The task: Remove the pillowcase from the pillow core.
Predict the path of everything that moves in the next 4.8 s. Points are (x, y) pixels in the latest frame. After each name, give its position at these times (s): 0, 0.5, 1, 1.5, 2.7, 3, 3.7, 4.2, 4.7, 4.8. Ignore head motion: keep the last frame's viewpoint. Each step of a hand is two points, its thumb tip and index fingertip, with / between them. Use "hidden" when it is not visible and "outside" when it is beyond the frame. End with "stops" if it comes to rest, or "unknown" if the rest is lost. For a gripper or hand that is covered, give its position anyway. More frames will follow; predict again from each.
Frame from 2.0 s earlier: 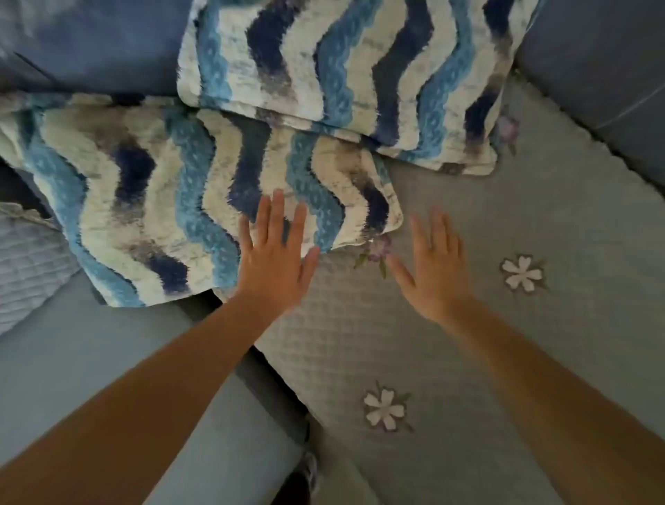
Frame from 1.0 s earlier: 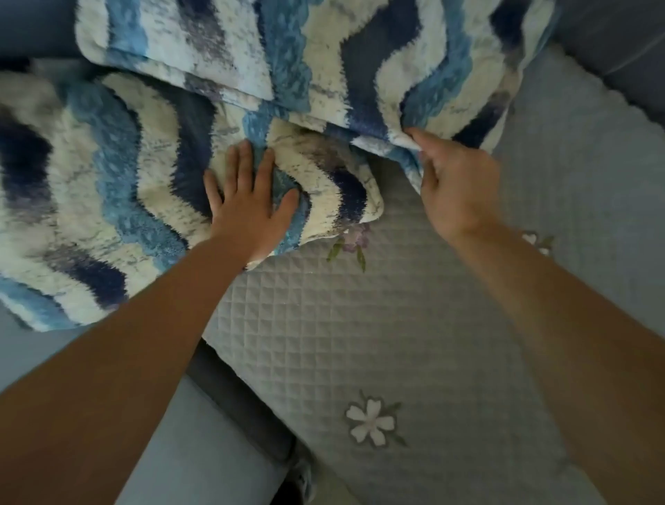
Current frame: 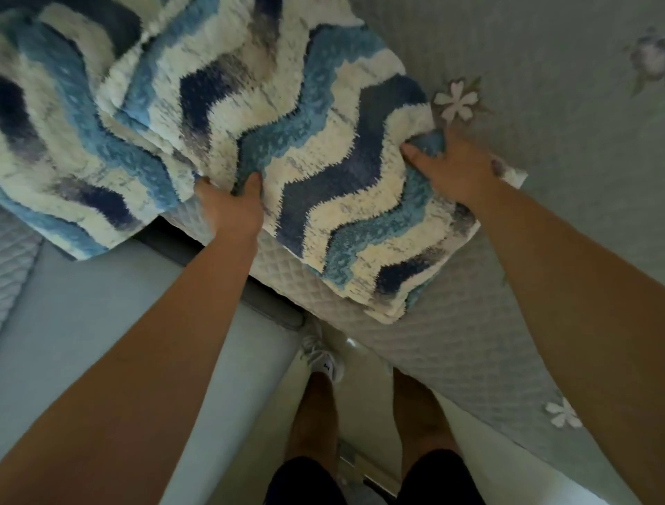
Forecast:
blue and cream wavy pillowcase: (306, 151) (386, 110) (480, 80) outside (601, 27) (653, 75) outside outside outside outside
left hand: (258, 170)/(213, 179) (312, 113)/(311, 136) (436, 88)/(416, 86) (378, 41)/(379, 24) outside (352, 53)/(329, 44) (352, 244)/(349, 218) (338, 283)/(333, 255) (348, 305)/(342, 275) (335, 288)/(326, 262)
right hand: (399, 143)/(442, 120) (498, 125)/(519, 84) (478, 201)/(480, 155) (459, 212)/(493, 161) outside (607, 144)/(653, 103) (453, 273)/(474, 232) (398, 296)/(408, 288) (393, 316)/(427, 310) (431, 332)/(461, 299)

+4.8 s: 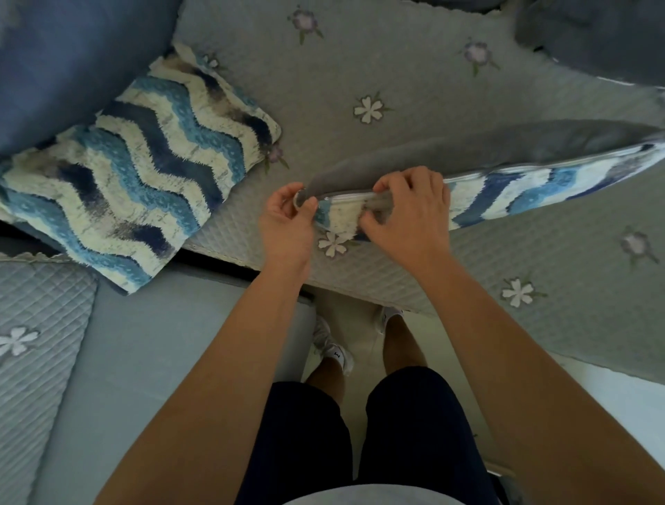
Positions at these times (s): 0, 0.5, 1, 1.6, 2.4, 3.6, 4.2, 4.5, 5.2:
blue and cream wavy pillowcase: (483, 177) (490, 198) (530, 181) (500, 150) (466, 189) (441, 226) (442, 210) (431, 225) (442, 230)
white pillow core: hidden hidden hidden hidden hidden hidden (539, 275) (518, 277) (522, 297)
left hand: (314, 205)/(305, 190) (325, 216)/(322, 182) (521, 168)/(527, 149) (604, 209)/(590, 206) (562, 231)/(548, 221) (497, 256)/(461, 256) (496, 262)/(486, 253) (501, 271)/(487, 261) (491, 267)/(487, 258)
right hand: (371, 212)/(381, 192) (592, 193)/(617, 138) (641, 206)/(645, 181) (601, 233)/(606, 210) (587, 254)/(592, 238) (569, 253)/(562, 243) (579, 261)/(570, 246) (527, 250)/(519, 223) (550, 274)/(539, 244)

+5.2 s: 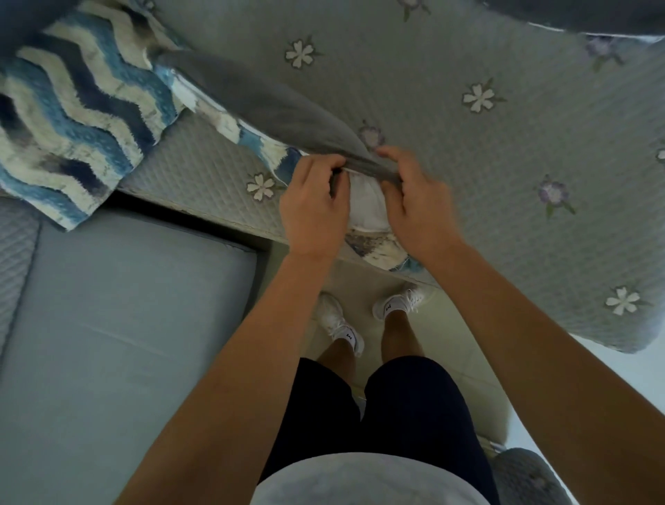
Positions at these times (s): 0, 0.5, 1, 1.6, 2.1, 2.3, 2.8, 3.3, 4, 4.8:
blue and cream wavy pillowcase: (281, 130) (276, 152) (266, 153) (290, 148) (297, 134) (292, 115) (308, 89) (341, 108) (421, 120) (402, 141)
white pillow core: (367, 203) (343, 234) (332, 232) (337, 229) (321, 210) (320, 213) (316, 174) (334, 175) (403, 175) (459, 176)
left hand: (337, 173)/(334, 165) (296, 192)/(295, 191) (296, 185)/(294, 179) (300, 171)/(299, 170) (260, 126)/(256, 127) (267, 126)/(264, 129) (255, 42)/(251, 34) (290, 138)/(293, 152) (405, 186)/(383, 165) (383, 210)/(381, 217)
right hand: (388, 179)/(379, 150) (363, 216)/(372, 215) (335, 204)/(330, 190) (337, 183)/(344, 170) (353, 202)/(359, 198) (313, 149)/(323, 117) (345, 130)/(341, 119) (383, 181)/(384, 173) (458, 198)/(457, 192) (422, 219)/(421, 222)

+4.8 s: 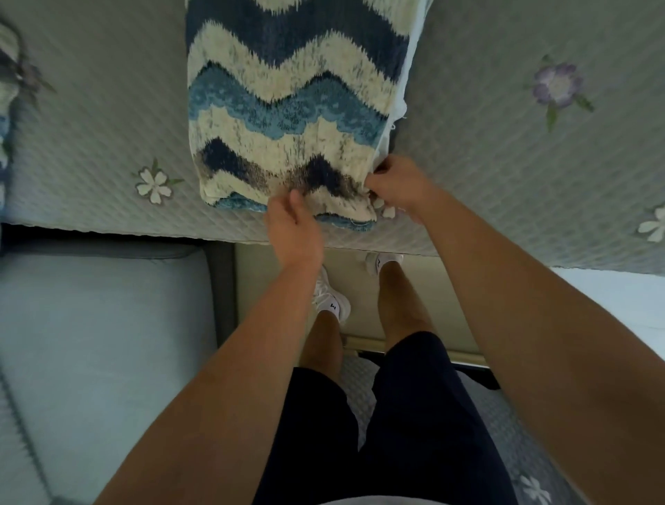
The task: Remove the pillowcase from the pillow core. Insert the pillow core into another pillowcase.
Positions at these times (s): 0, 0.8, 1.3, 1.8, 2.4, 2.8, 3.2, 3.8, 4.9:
blue and cream wavy pillowcase: (296, 73) (283, 52) (273, 36) (258, 16) outside outside outside (280, 2) outside
white pillow core: (400, 104) (403, 86) (405, 75) (437, 68) (466, 65) (436, 92) (449, 81) (432, 58) outside
right hand: (361, 184)/(365, 183) (488, 114)/(493, 103) (418, 111)/(437, 112) (415, 94)/(502, 1) (448, 92)/(472, 84) (408, 8)/(463, 0) (470, 12)/(510, 26) outside outside

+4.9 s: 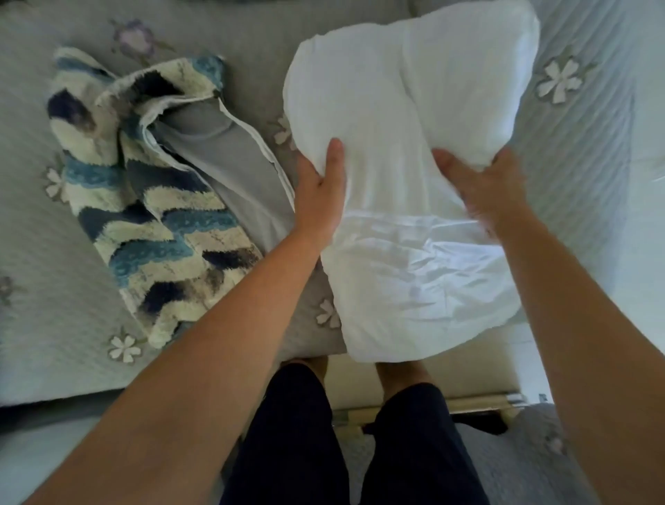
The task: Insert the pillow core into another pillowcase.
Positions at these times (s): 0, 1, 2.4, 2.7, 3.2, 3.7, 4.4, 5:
white pillow core: (416, 187) (470, 112) (473, 151) stops
gray pillowcase: hidden outside (219, 74) (240, 112) (263, 133) (281, 144) (270, 182) (305, 171)
left hand: (337, 142)/(308, 140) (254, 83)/(240, 20) (169, 218)/(185, 230) (201, 238)/(224, 244) (254, 254)/(267, 285) (243, 215)/(221, 221) (169, 274)/(144, 276) (236, 132)/(231, 130)
right hand: (433, 151)/(463, 140) (376, 192)/(393, 100) (341, 208)/(334, 215) (348, 251)/(343, 254) (385, 232)/(375, 235) (354, 226)/(352, 234) (383, 215)/(382, 217) (429, 207)/(430, 203)

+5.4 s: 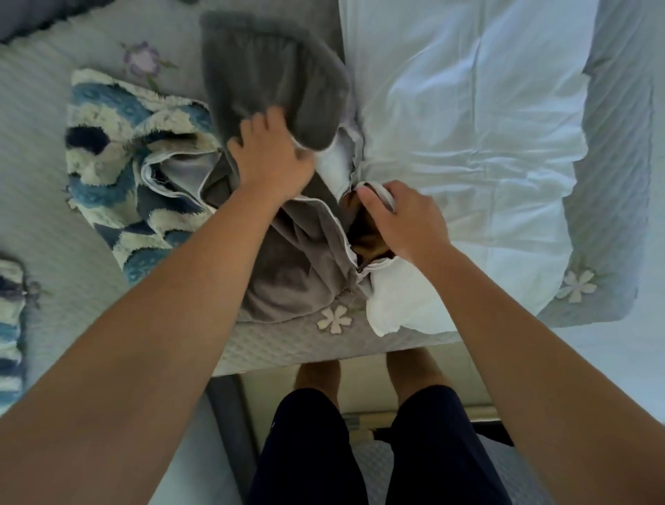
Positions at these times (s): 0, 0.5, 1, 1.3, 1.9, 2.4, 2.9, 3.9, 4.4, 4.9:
white pillow core: (473, 156) (473, 156) (534, 153) (593, 180) (536, 185) (497, 193) (459, 196) (457, 180) (446, 193) (445, 199)
gray pillowcase: (291, 177) (334, 170) (346, 129) (357, 127) (353, 141) (338, 153) (330, 150) (329, 152) (351, 109) (340, 116)
left hand: (302, 150)/(282, 120) (311, 52)/(273, 19) (442, 138)/(431, 93) (447, 113)/(425, 102) (458, 160)/(427, 168) (361, 85)/(362, 86) (348, 87)/(338, 85) outside/(355, 32) outside outside
right hand: (363, 187)/(376, 198) (498, 91)/(551, 77) (591, 144)/(617, 134) (640, 177)/(638, 172) (581, 151)/(595, 140) (518, 144)/(544, 126) (429, 164)/(467, 128) (430, 107)/(434, 80) (377, 96)/(389, 83) (379, 74)/(394, 50)

